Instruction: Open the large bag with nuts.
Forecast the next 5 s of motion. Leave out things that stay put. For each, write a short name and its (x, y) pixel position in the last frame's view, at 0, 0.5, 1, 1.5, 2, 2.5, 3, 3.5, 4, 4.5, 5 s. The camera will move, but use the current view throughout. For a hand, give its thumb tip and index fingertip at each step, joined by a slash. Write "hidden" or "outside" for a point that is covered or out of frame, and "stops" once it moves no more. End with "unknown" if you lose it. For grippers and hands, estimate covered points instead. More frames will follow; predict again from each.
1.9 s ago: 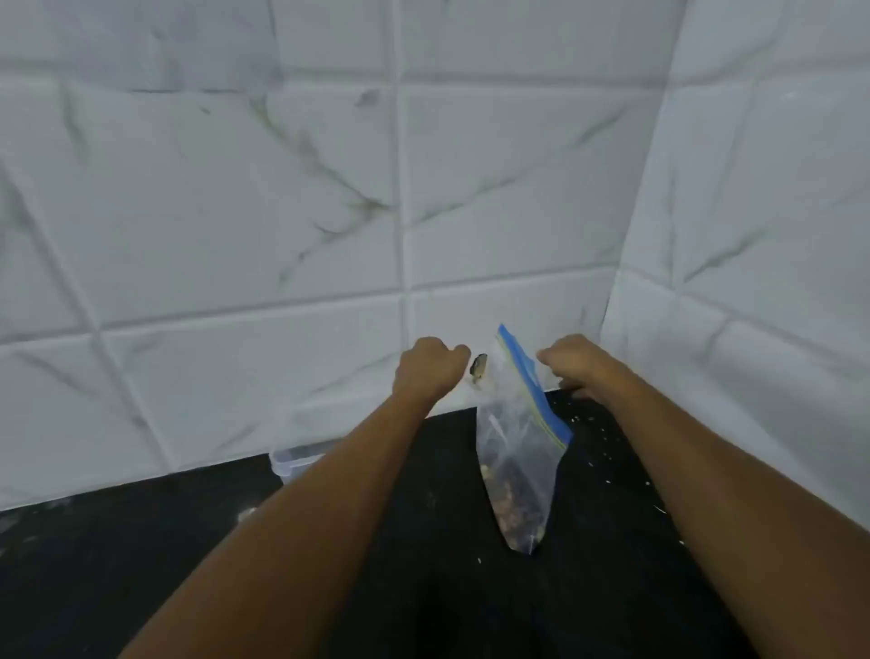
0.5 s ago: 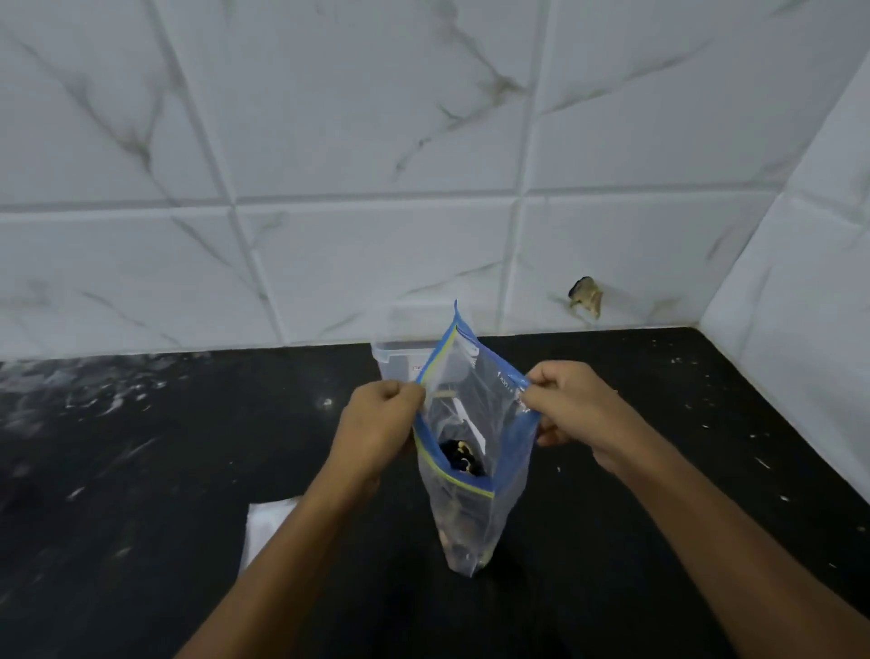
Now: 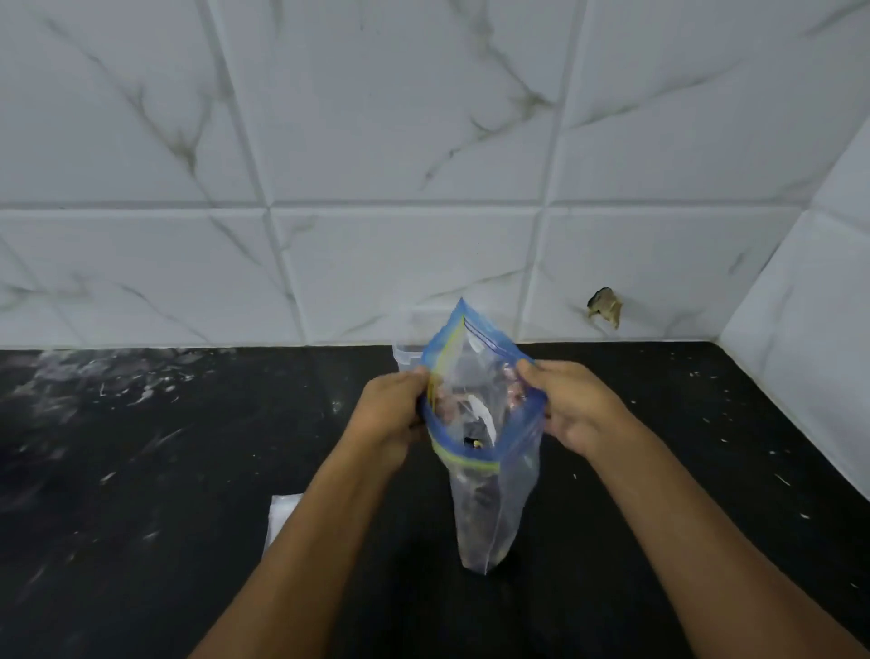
large clear zip bag of nuts with blue seal: (483, 435) (477, 464) (477, 478) (476, 464) (469, 464) (457, 459) (456, 463) (465, 487) (473, 495) (470, 475) (474, 501)
left hand: (424, 372)/(440, 387) (420, 418)/(435, 415) (437, 397)/(433, 409) (446, 452)/(401, 446) (384, 421)/(400, 408) (385, 392)/(384, 401) (385, 389)/(385, 423) (399, 396)/(384, 397) (440, 433)/(426, 439) (411, 427)/(433, 427) (454, 446)/(438, 492)
right hand: (516, 364)/(506, 378) (545, 388)/(527, 398) (484, 375)/(481, 399) (532, 371)/(524, 390) (534, 392)/(546, 420) (528, 387)/(533, 385) (504, 388)/(497, 412) (499, 436)/(505, 466) (444, 409)/(446, 441) (522, 409)/(507, 435) (457, 427)/(468, 450)

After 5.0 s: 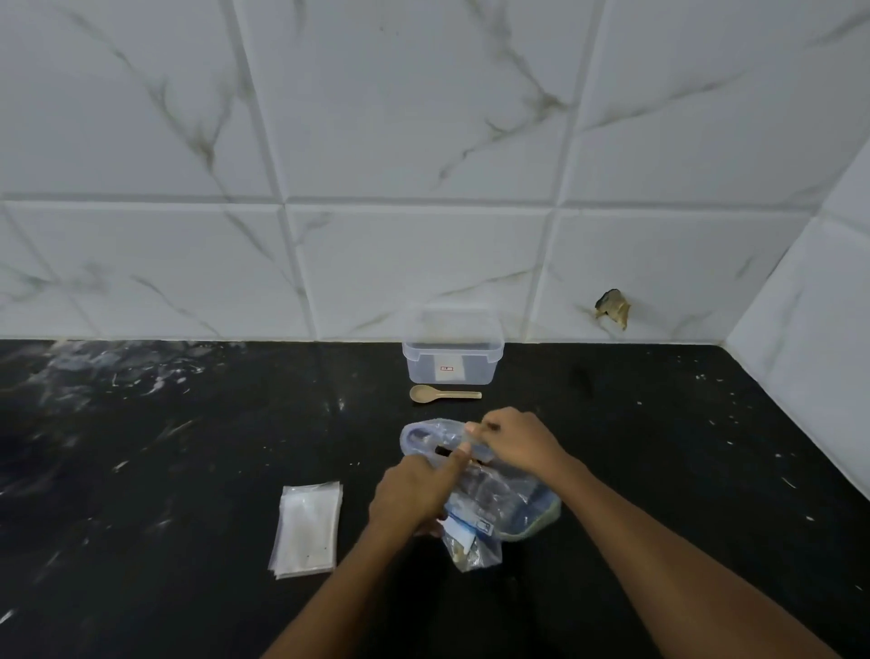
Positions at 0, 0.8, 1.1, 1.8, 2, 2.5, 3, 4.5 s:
large clear zip bag of nuts with blue seal: (484, 495) (496, 452) (490, 467) (482, 463) (485, 456) (479, 474) (487, 470) (484, 477)
left hand: (466, 440)/(449, 485) (424, 432)/(431, 427) (427, 445)/(448, 443) (423, 443)/(432, 442) (419, 419)/(439, 429) (431, 444)/(417, 476) (437, 452)/(444, 448) (421, 432)/(428, 439)
right hand: (468, 422)/(478, 445) (557, 406)/(540, 417) (544, 431)/(534, 441) (522, 406)/(512, 427) (544, 402)/(532, 411) (484, 420)/(480, 412) (511, 421)/(505, 433) (545, 456)/(535, 457)

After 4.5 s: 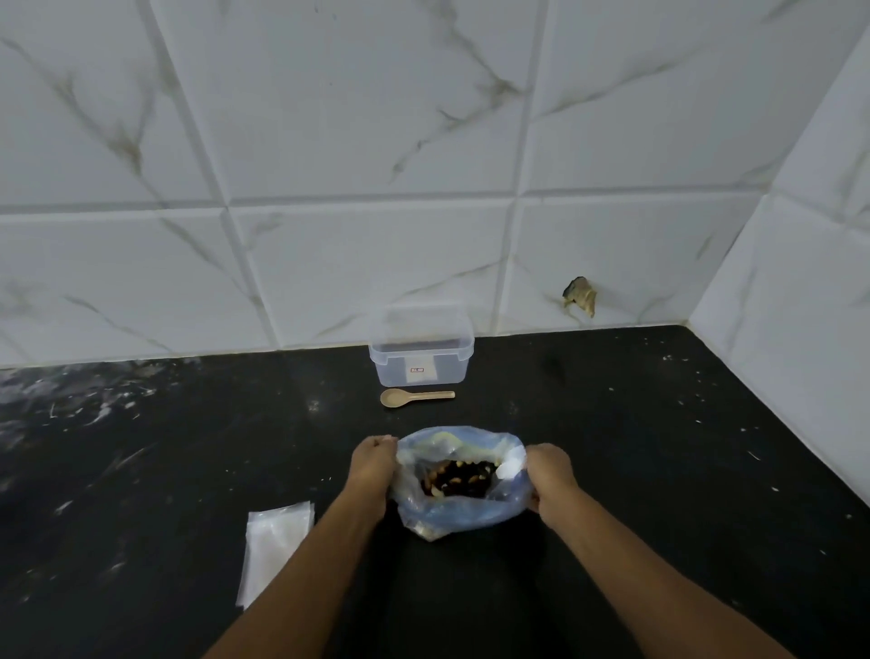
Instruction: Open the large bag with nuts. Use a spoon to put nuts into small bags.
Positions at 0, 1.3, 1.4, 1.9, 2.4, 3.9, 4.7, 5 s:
small clear plastic bag: hidden hidden hidden hidden hidden (284, 544) (373, 446) (399, 444)
left hand: (393, 440)/(402, 446) (432, 440)/(440, 430) (446, 455)/(452, 452) (448, 518)/(438, 452) (442, 483)/(445, 456) (256, 537)/(257, 541) (375, 423)/(374, 447) (387, 433)/(396, 457)
right hand: (522, 453)/(512, 455) (490, 430)/(481, 425) (481, 446)/(470, 444) (477, 523)/(473, 454) (480, 462)/(478, 461) (301, 548)/(316, 534) (375, 445)/(384, 459) (405, 441)/(404, 452)

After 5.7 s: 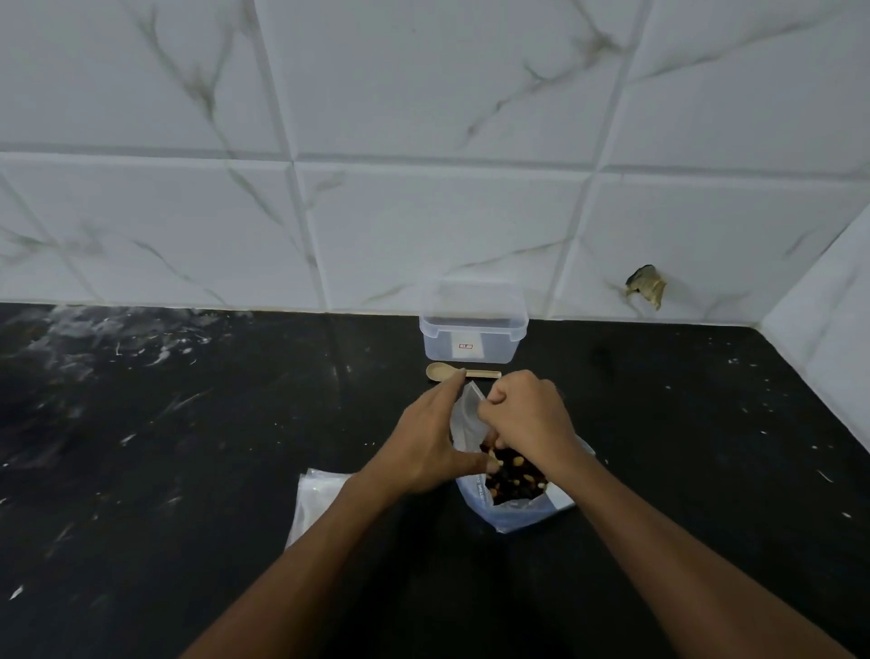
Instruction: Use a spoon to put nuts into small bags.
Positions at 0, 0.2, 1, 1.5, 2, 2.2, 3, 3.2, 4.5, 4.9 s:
small clear plastic bag: (469, 419) (462, 408) (434, 386) (441, 398) (472, 459) (481, 467) (486, 462) (481, 457) (493, 422) (501, 422)
small wooden spoon: (458, 372) (458, 372) (455, 372) (486, 359) (551, 444) (555, 456) (534, 463) (536, 460) (506, 421) (509, 418)
left hand: (496, 460)/(466, 370) (492, 430)/(473, 382) (465, 410)/(436, 358) (471, 425)/(442, 366) (503, 495)/(486, 429) (512, 498)/(499, 438) (512, 492)/(498, 436) (506, 485)/(490, 432) (524, 445)/(494, 397) (539, 445)/(506, 394)
right hand: (485, 401)/(490, 420) (475, 383)/(478, 403) (478, 378)/(479, 381) (504, 376)/(508, 378) (569, 457)/(569, 445) (576, 470)/(572, 463) (556, 472)/(547, 476) (558, 469)/(555, 470) (518, 434)/(511, 412) (522, 438)/(521, 414)

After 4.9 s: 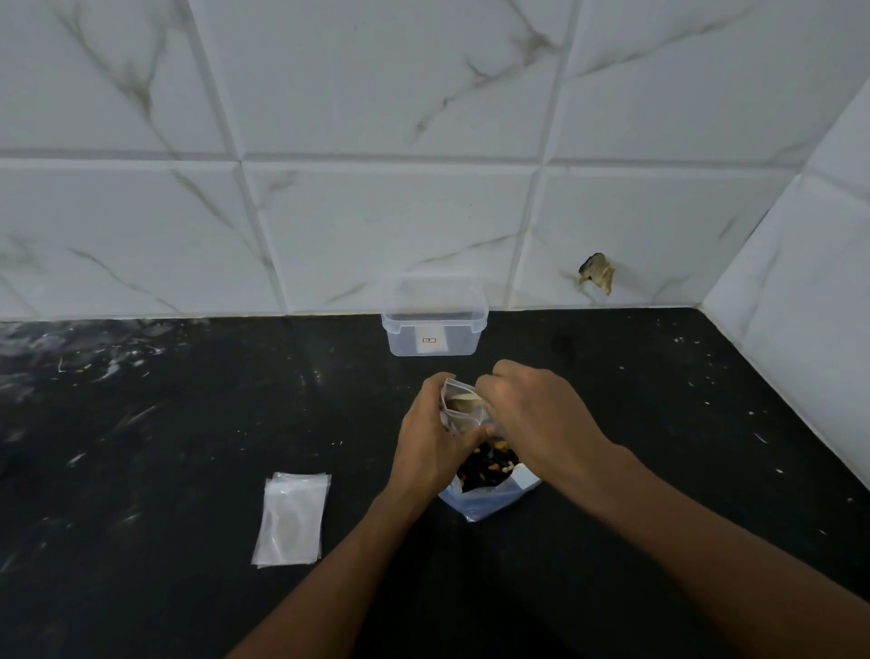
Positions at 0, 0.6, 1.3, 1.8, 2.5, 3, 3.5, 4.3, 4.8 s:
small clear plastic bag: (462, 409) (430, 415) (440, 432) (438, 435) (434, 428) (448, 415) (461, 412) (436, 409) (440, 429)
small wooden spoon: (468, 404) (516, 418) (507, 440) (490, 444) (504, 447) (513, 390) (468, 410) (509, 391) (505, 445)
left hand: (498, 427)/(466, 381) (463, 425)/(443, 395) (470, 448)/(453, 414) (472, 448)/(452, 415) (463, 444)/(446, 412) (477, 434)/(452, 395) (489, 429)/(468, 394) (468, 418)/(451, 390) (464, 438)/(452, 407)
right hand: (482, 422)/(479, 399) (536, 407)/(535, 414) (531, 439)/(528, 438) (510, 444)/(510, 448) (527, 448)/(524, 454) (550, 394)/(542, 400) (480, 430)/(473, 410) (538, 378)/(533, 383) (523, 439)/(522, 446)

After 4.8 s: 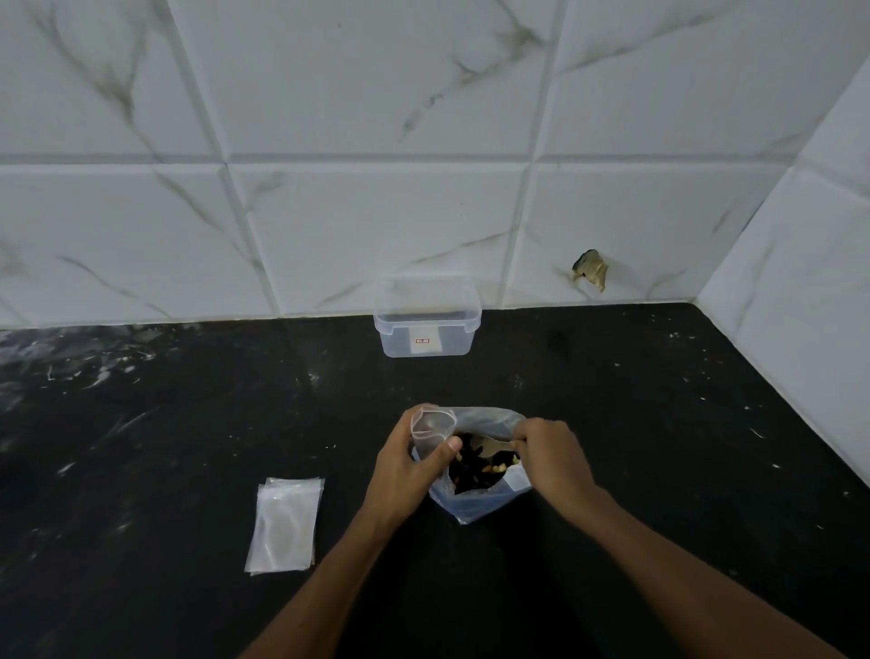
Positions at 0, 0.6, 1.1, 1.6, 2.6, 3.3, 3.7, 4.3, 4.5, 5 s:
small clear plastic bag: (432, 432) (432, 430) (426, 413) (451, 404) (429, 417) (436, 437) (435, 432) (443, 410) (456, 408) (460, 410)
small wooden spoon: (499, 446) (489, 448) (506, 436) (489, 383) (513, 410) (488, 454) (501, 451) (522, 395) (502, 382) (468, 403)
left hand: (457, 440)/(444, 409) (457, 440)/(445, 408) (452, 423)/(439, 392) (477, 417)/(459, 383) (454, 429)/(440, 398) (458, 449)/(448, 415) (458, 443)/(448, 410) (469, 421)/(448, 386) (479, 419)/(460, 383) (488, 425)/(475, 393)
right hand: (518, 439)/(516, 446) (510, 447)/(504, 450) (543, 444)/(536, 445) (524, 374)/(517, 383) (536, 398)/(534, 405) (505, 447)/(501, 460) (525, 453)/(518, 454) (559, 398)/(551, 401) (542, 380)/(534, 386) (511, 468)/(504, 441)

